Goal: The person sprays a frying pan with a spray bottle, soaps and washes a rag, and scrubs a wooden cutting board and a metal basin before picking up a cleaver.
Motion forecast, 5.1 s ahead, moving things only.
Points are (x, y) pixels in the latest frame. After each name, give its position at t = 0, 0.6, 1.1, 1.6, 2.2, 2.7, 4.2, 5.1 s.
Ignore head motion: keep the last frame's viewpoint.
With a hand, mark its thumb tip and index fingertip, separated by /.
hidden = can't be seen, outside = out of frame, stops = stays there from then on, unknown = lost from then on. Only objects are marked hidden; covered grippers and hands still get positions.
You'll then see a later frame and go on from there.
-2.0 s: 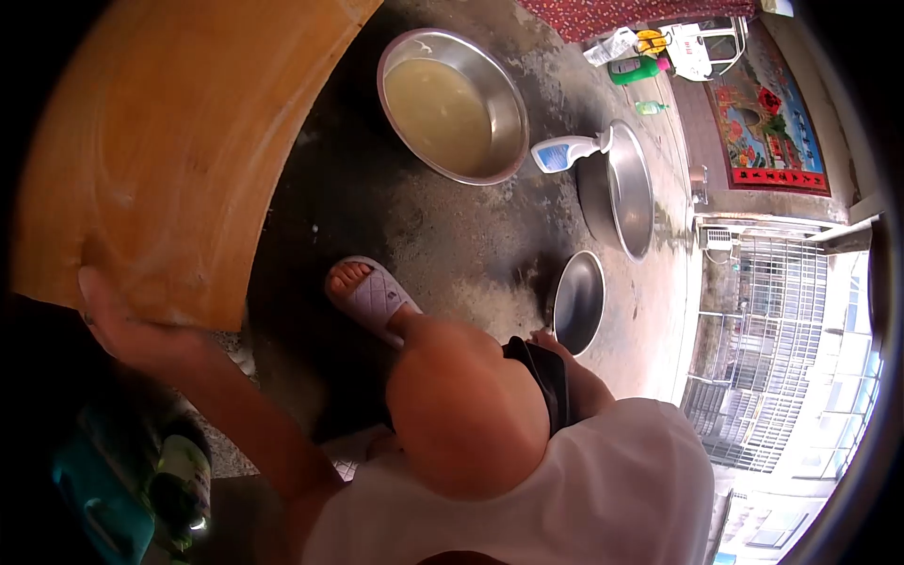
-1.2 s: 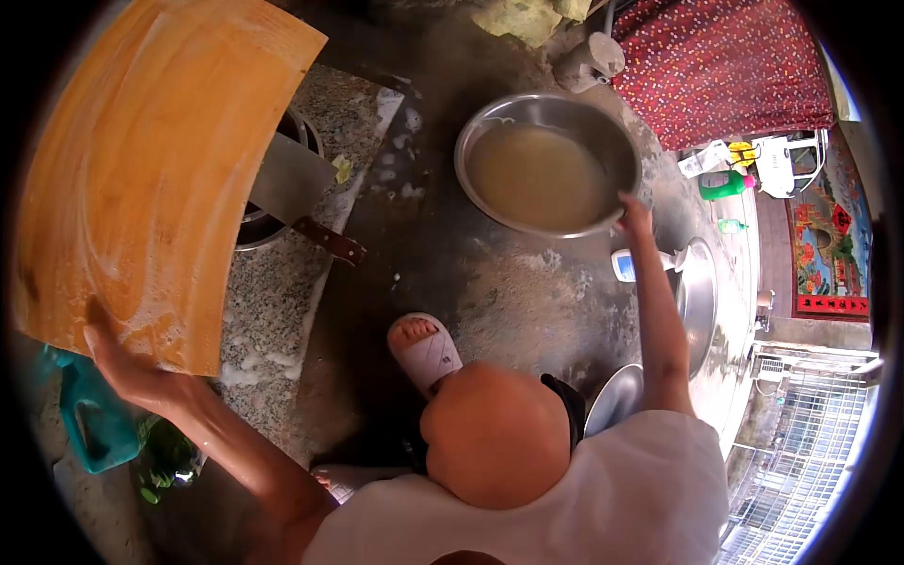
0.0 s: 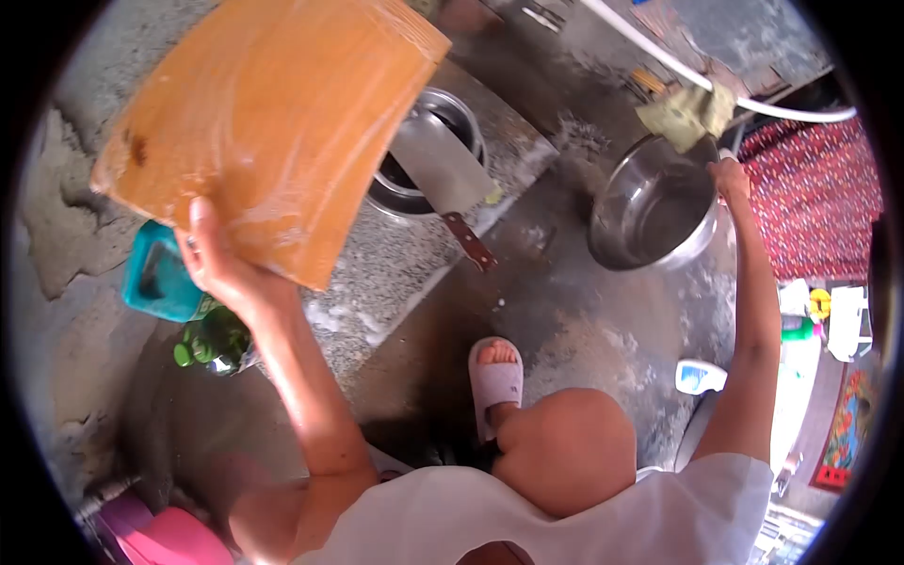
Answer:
wooden cutting board: (275, 124) (381, 140) (397, 139) (408, 145) (418, 152) (399, 157) hidden hidden
large steel basin: (654, 202) (636, 212) (596, 252) (580, 262) (637, 225) (564, 206) (304, 149) (295, 159)
left hand: (199, 202)/(191, 176) (327, 183)/(325, 170) (346, 180)/(343, 172) (353, 183)/(350, 175) (368, 194)/(357, 193) (369, 197)/(334, 204) (178, 135)/(188, 146) (181, 138)/(181, 138)
right hand: (710, 164)/(720, 168) (716, 256)/(712, 262) (655, 326)/(649, 325) (625, 337)/(620, 342) (681, 330)/(674, 327) (673, 296)/(666, 293) (496, 85)/(479, 99) (502, 91)/(482, 101)

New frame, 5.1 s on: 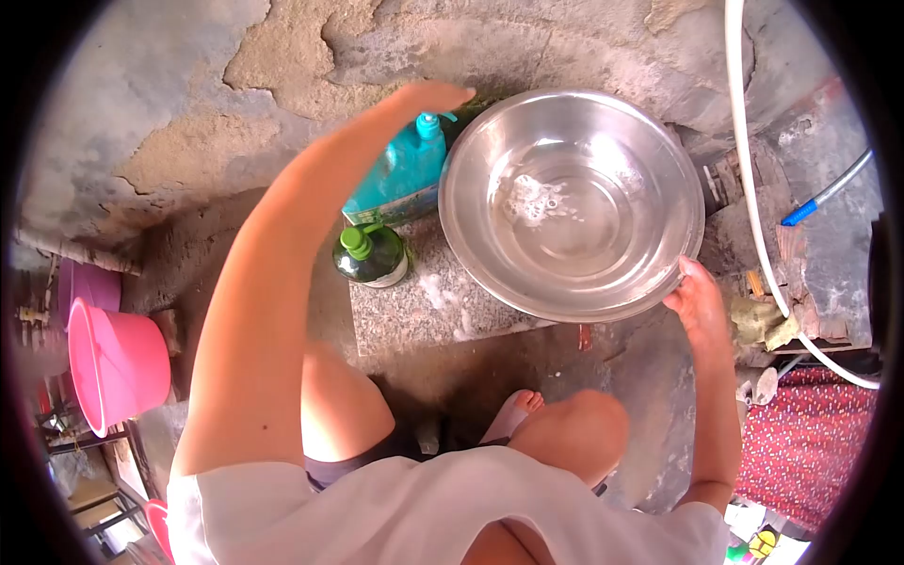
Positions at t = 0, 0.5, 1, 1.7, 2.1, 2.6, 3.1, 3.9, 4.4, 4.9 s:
large steel basin: (571, 205) (591, 236) (643, 395) (640, 439) (654, 418) (657, 428) (657, 430) (664, 436) (671, 443) (663, 436)
left hand: (460, 90)/(450, 85) (523, 121)/(503, 98) (599, 370)/(596, 364) (597, 435)/(603, 416) (608, 418)/(613, 397) (615, 422)/(622, 402) (618, 414)/(628, 393) (655, 407)/(671, 395) (688, 421)/(696, 404) (658, 408)/(668, 396)
right hand: (686, 258)/(671, 252) (700, 307)/(693, 302) (684, 430)/(694, 424) (637, 428)/(630, 428) (639, 427)/(648, 418) (605, 437)/(624, 432) (587, 419)/(609, 411) (612, 433)/(632, 427) (572, 436)/(594, 424) (621, 431)/(637, 422)

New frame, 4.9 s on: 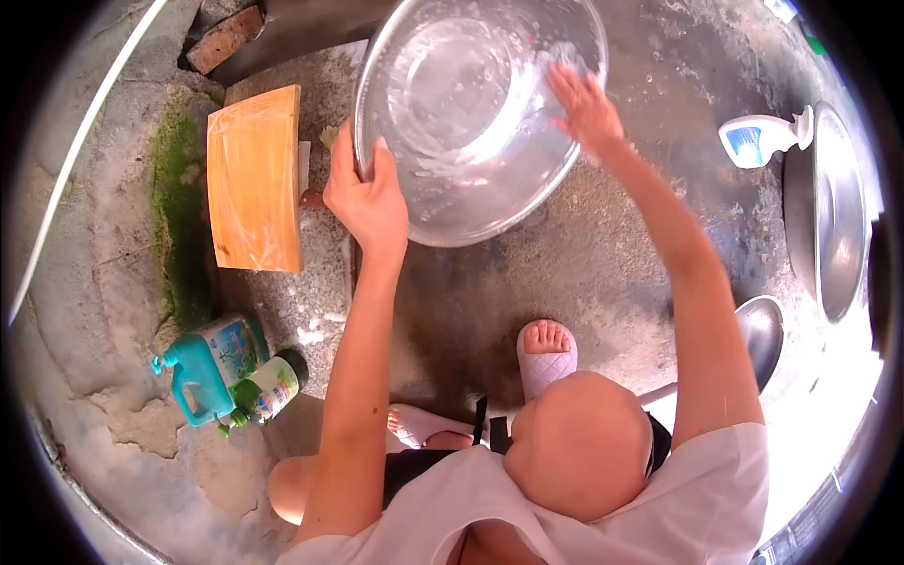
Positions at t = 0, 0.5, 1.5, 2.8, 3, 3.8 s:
large steel basin: (480, 107) (482, 115) (463, 125) (481, 123) (483, 125) (493, 137)
left hand: (380, 141)/(357, 121) (386, 82)/(365, 60) (370, 73)/(349, 57) (382, 163)/(356, 132) (386, 167)/(361, 138) (397, 181)/(367, 151)
right hand: (541, 132)/(537, 100) (487, 234)/(477, 203) (508, 233)/(493, 207) (461, 168)/(460, 181) (458, 91)/(447, 102) (522, 142)/(511, 159)

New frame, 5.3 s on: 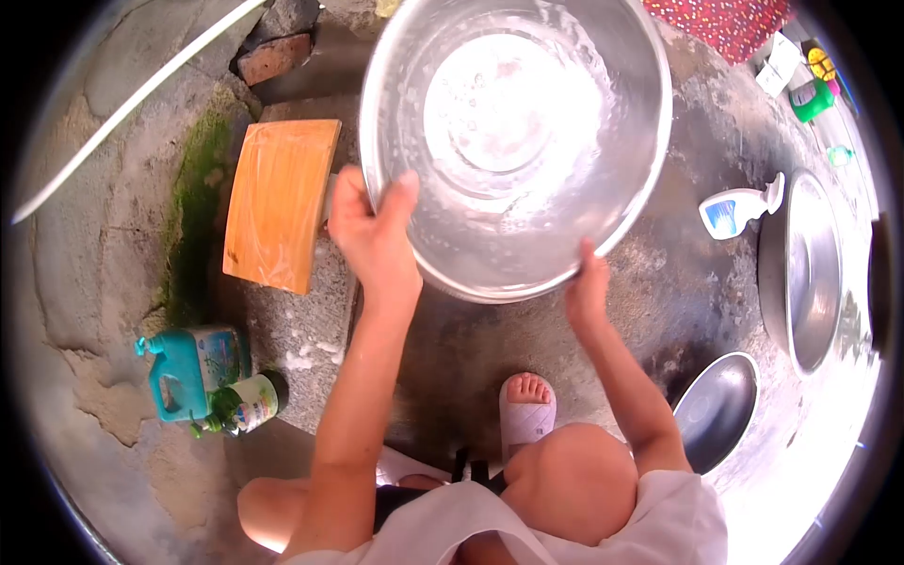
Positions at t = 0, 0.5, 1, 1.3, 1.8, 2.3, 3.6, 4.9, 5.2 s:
wooden cutting board: (278, 202) (278, 202) (278, 202) (278, 202) (277, 206) (237, 140) (288, 199) (571, 127) (571, 127)
large steel basin: (514, 138) (519, 50) (524, 42) (597, 89) (613, 153) (605, 145) (599, 47) (625, 128) (625, 128)
left hand: (406, 179)/(391, 190) (490, 146)/(462, 135) (374, 197)/(352, 163) (246, 274)/(236, 293) (266, 271)/(275, 262) (205, 256)/(211, 236) (248, 300)/(253, 283) (331, 209)/(331, 203) (294, 236)/(296, 233)
right hand: (599, 227)/(591, 224) (656, 114)/(647, 97) (688, 105)/(686, 80) (689, 164)/(693, 146) (678, 226)/(681, 218) (673, 220)/(679, 213) (726, 160)/(733, 139) (382, 271)/(382, 266) (257, 358)/(258, 353)

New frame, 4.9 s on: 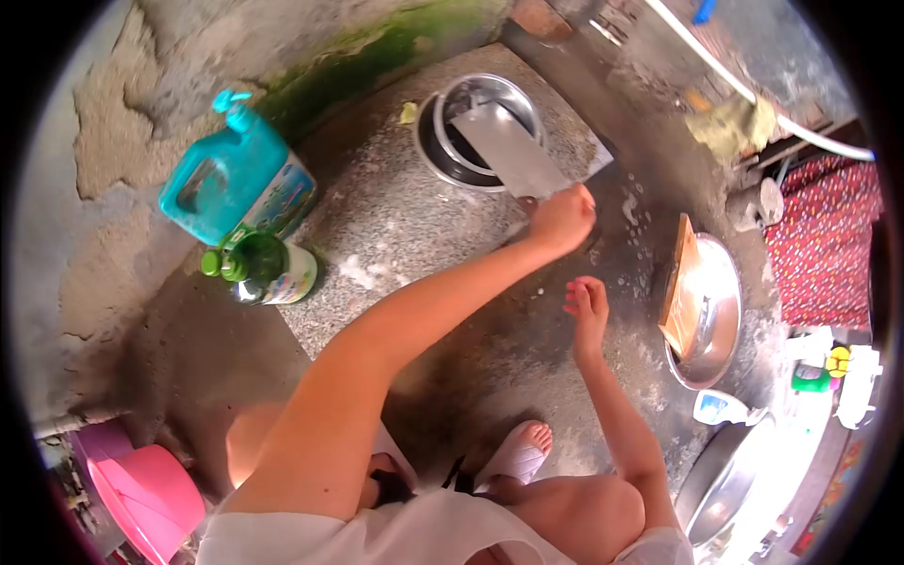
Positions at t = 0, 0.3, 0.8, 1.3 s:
cleaver with wooden handle: (511, 155) (511, 155) (511, 155) (411, 122)
left hand: (589, 213)/(588, 207) (511, 184)/(501, 180) (519, 211)/(520, 221) (429, 179)/(418, 176)
right hand: (579, 289)/(576, 284) (448, 270)/(445, 264) (541, 215)/(544, 216) (544, 140)/(542, 136)

